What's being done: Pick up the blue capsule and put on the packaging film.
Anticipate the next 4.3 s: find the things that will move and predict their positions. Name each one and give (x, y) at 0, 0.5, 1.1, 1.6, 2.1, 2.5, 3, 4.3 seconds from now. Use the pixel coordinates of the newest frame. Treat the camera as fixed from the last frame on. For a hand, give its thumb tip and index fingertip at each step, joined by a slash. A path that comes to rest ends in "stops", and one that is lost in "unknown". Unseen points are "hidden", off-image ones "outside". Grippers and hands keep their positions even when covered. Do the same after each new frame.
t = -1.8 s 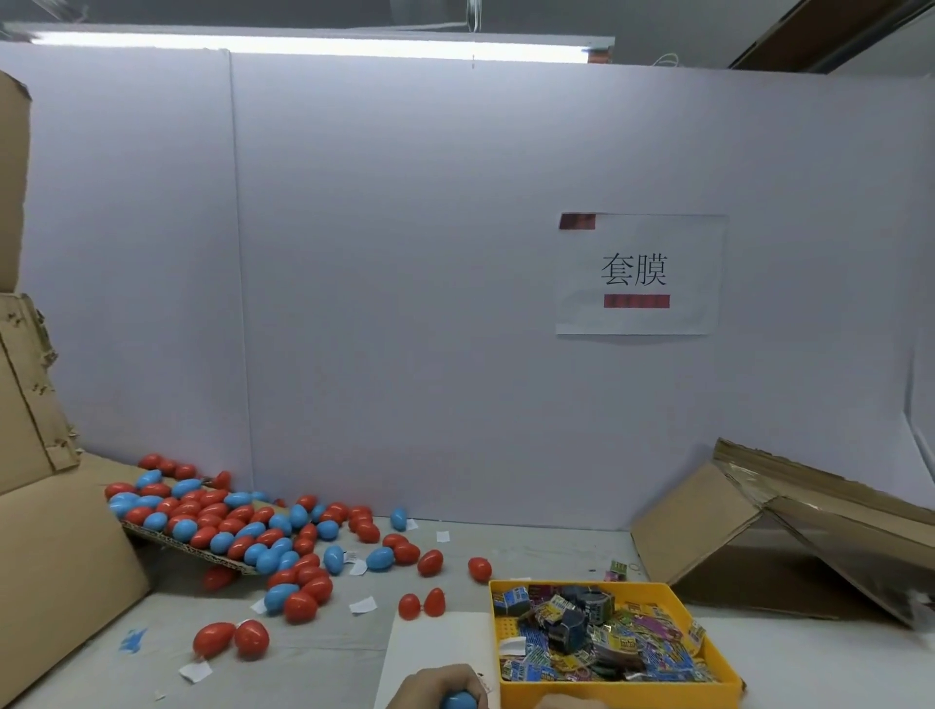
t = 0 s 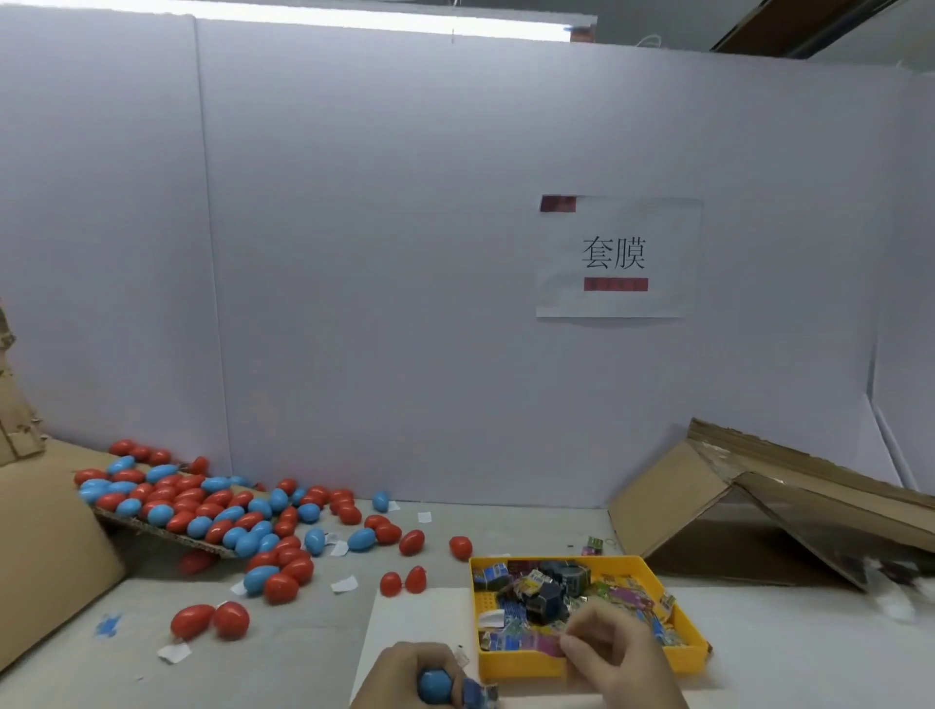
blue egg-shaped capsule: hidden (444, 640) (460, 650) (462, 652) (452, 642) (452, 639) (439, 631) (468, 653)
magenta printed film sleeve: hidden (513, 638) (509, 648) (506, 654) (498, 657) (499, 656) (483, 648) (507, 677)

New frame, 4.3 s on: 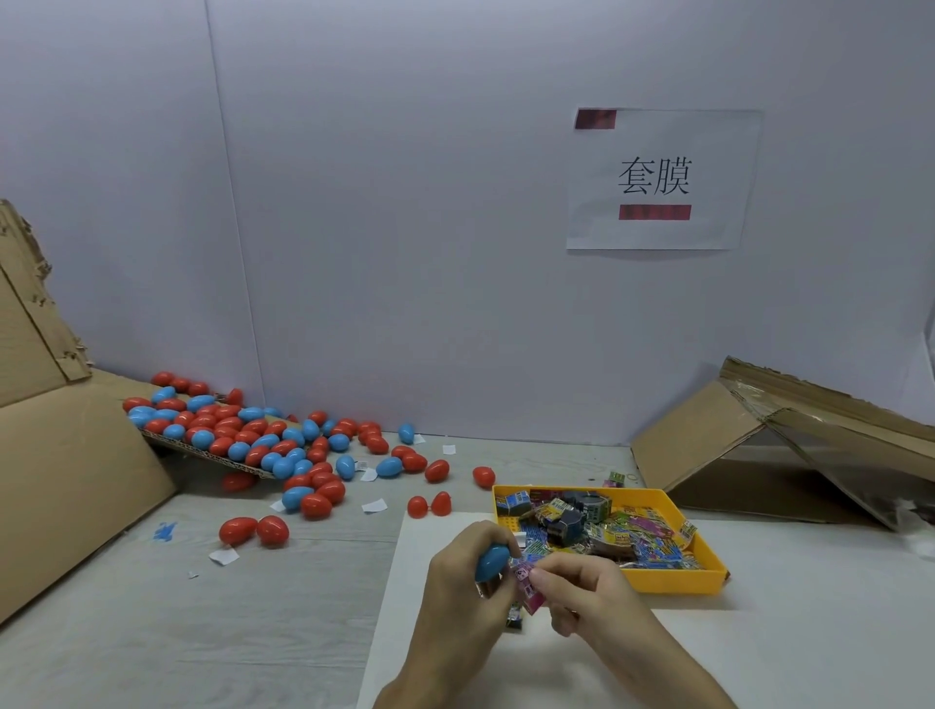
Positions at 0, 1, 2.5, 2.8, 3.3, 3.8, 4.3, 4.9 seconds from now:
blue egg-shaped capsule: (492, 563) (507, 539) (517, 557) (518, 555) (517, 552) stops
magenta printed film sleeve: (529, 585) (543, 536) (529, 556) (529, 555) (533, 549) stops
left hand: (525, 572)/(523, 551) (502, 518)/(522, 522) (516, 535)/(521, 544) (525, 548)/(523, 546) (531, 588)/(536, 552) (528, 564)/(527, 547) stops
right hand: (525, 571)/(517, 588) (555, 550)/(538, 530) (538, 576)/(542, 535) (532, 581)/(535, 534) (536, 575)/(538, 536) (533, 572)/(538, 529) (545, 558)/(544, 523) (539, 565)/(544, 525)

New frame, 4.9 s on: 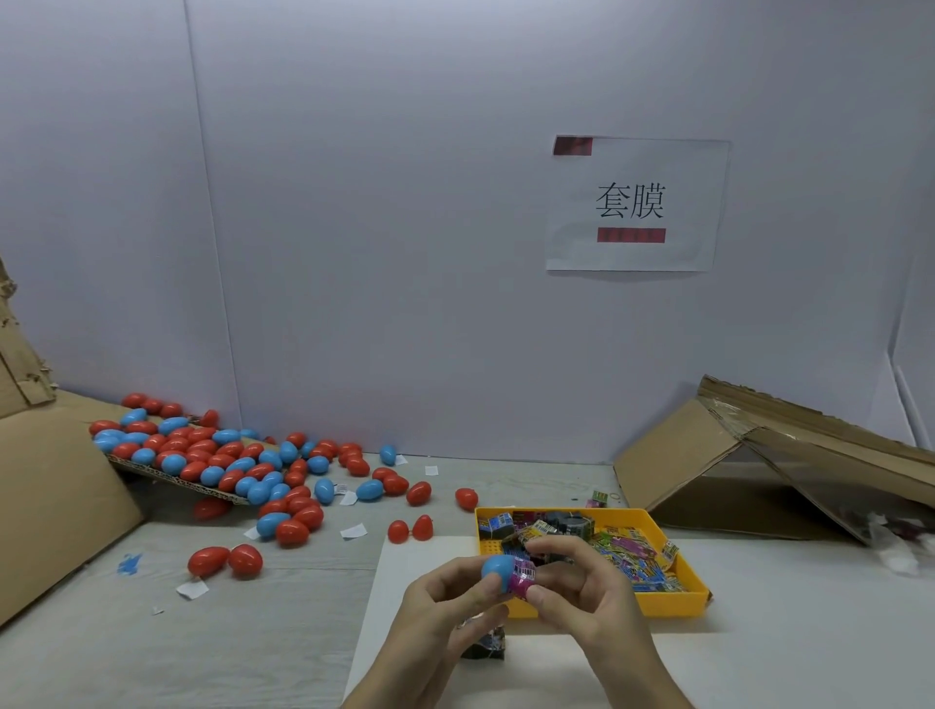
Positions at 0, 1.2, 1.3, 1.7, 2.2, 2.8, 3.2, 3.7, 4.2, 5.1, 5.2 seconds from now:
blue egg-shaped capsule: (501, 573) (500, 598) (500, 597) (502, 589) (503, 582) (510, 578) (512, 577) (516, 575) stops
magenta printed film sleeve: (522, 576) (521, 591) (521, 590) (521, 581) (514, 575) (514, 560) (514, 559) (513, 557) (510, 559) (517, 581) (520, 577)
left hand: (509, 586)/(510, 567) (515, 612)/(510, 576) (515, 612)/(510, 580) (515, 607)/(508, 568) (515, 592)/(509, 576) (516, 588)/(510, 556) (515, 580)/(507, 546) (517, 583)/(523, 583) (517, 572)/(526, 576) (521, 608)/(512, 587) (521, 596)/(514, 590)
right hand: (520, 593)/(526, 551) (519, 609)/(519, 556) (519, 606)/(520, 556) (507, 613)/(514, 563) (502, 601)/(500, 561) (514, 592)/(519, 564) (515, 593)/(512, 565) (514, 598)/(518, 565) (523, 589)/(518, 563) (507, 608)/(513, 521) (505, 609)/(506, 541)

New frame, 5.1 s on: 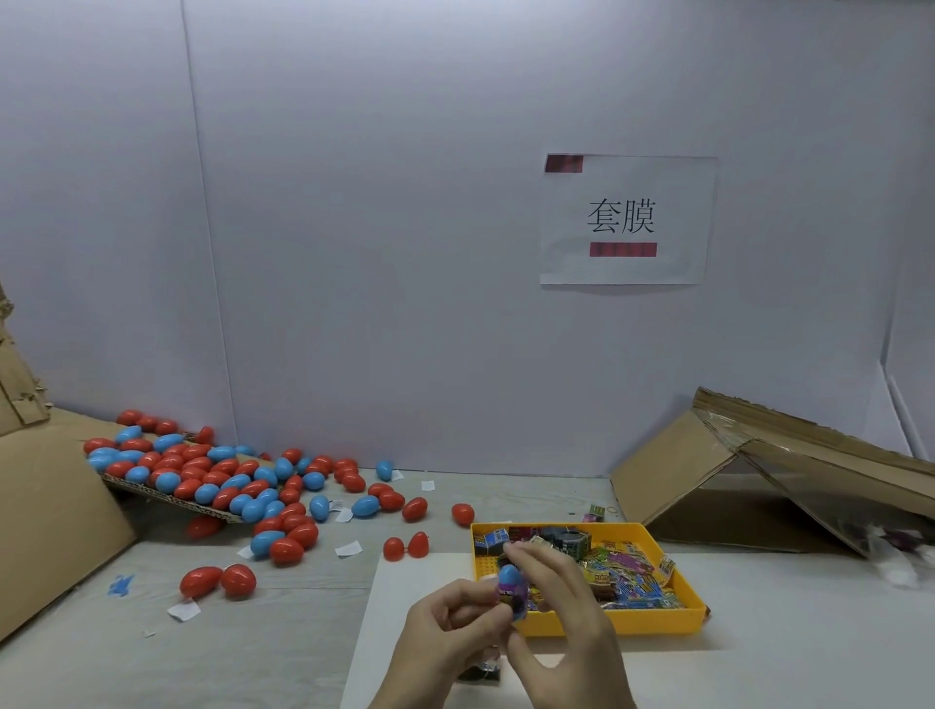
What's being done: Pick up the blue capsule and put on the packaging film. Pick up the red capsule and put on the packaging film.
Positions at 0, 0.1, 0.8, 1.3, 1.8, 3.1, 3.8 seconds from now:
left hand: (516, 627)/(507, 605) (515, 615)/(509, 609) (506, 606)/(514, 592) (511, 614)/(519, 604) (504, 610)/(505, 588) (476, 661)/(481, 618) (462, 668)/(473, 624)
right hand: (501, 628)/(506, 538) (499, 628)/(499, 559) (494, 640)/(503, 563) (497, 638)/(503, 571) (497, 624)/(513, 578) (490, 599)/(478, 610) (487, 657)/(471, 639)

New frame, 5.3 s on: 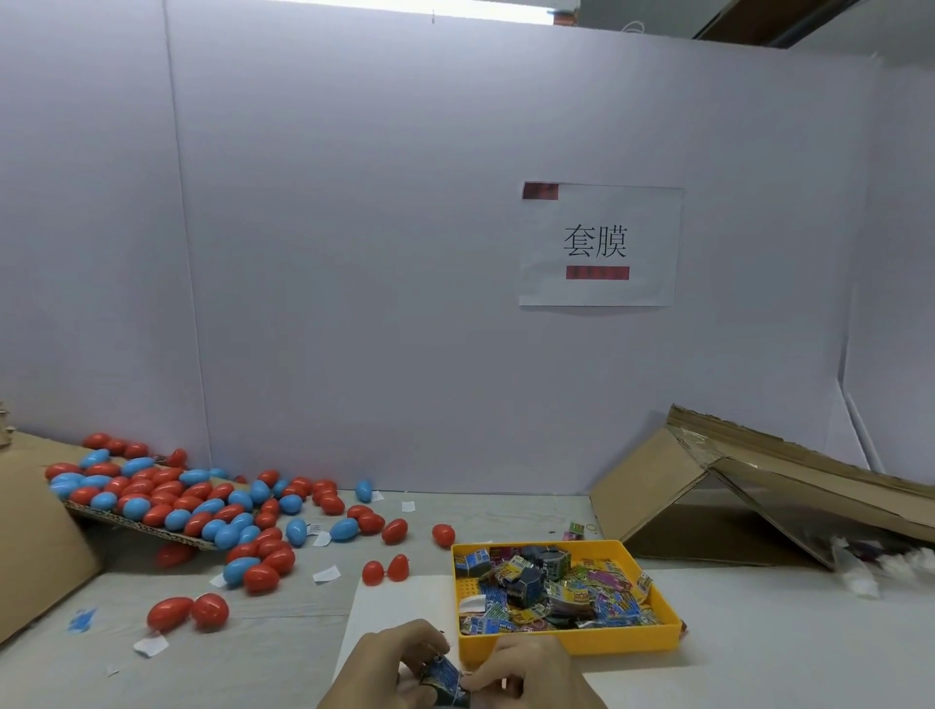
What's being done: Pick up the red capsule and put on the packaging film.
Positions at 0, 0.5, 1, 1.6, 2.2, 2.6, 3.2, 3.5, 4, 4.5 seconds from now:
blue printed film sleeve: (444, 678) (456, 680) (502, 649) (464, 638) (463, 639) (473, 631) (474, 644) (471, 635) stops
right hand: (477, 658)/(458, 650) (486, 658)/(469, 655) (523, 633)/(505, 633) (476, 653)/(463, 633) (442, 653)/(459, 621) (451, 645)/(464, 647) (471, 644)/(468, 626) (466, 639)/(477, 643) (472, 633)/(463, 635) (467, 642)/(462, 649)

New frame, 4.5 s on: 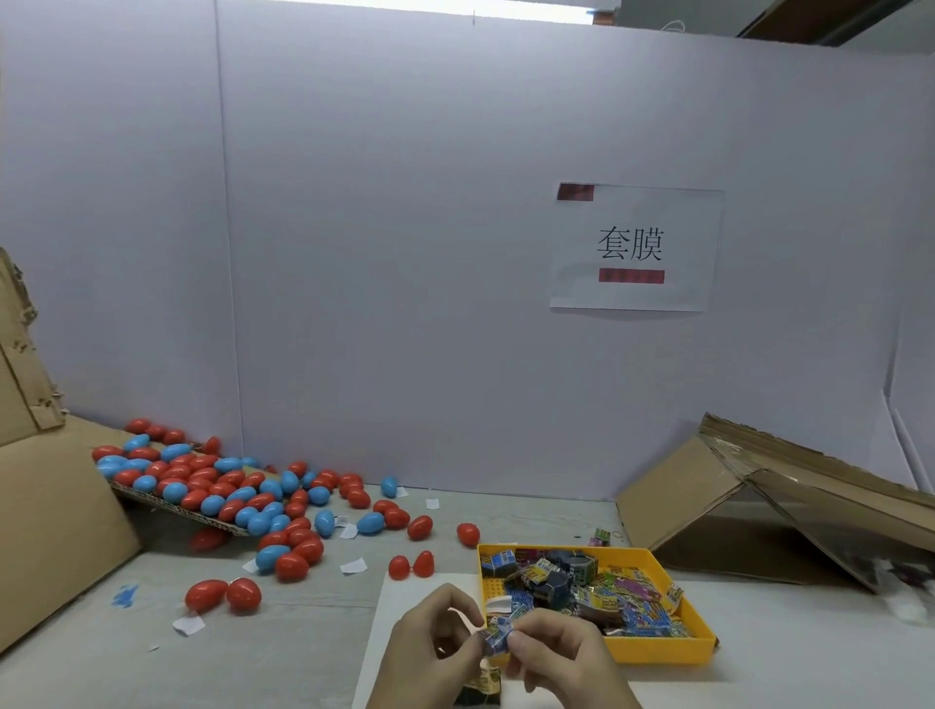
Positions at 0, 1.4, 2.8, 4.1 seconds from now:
red egg-shaped capsule: (243, 595) (482, 583) (505, 611) (500, 614)
blue printed film sleeve: (497, 636) (542, 588) (529, 603) (516, 612)
left hand: (479, 643)/(475, 626) (490, 582)/(503, 554) (508, 628)/(509, 591) (502, 626)/(500, 594)
right hand: (499, 642)/(493, 648) (551, 600)/(541, 576) (534, 609)/(528, 614) (520, 628)/(508, 623)

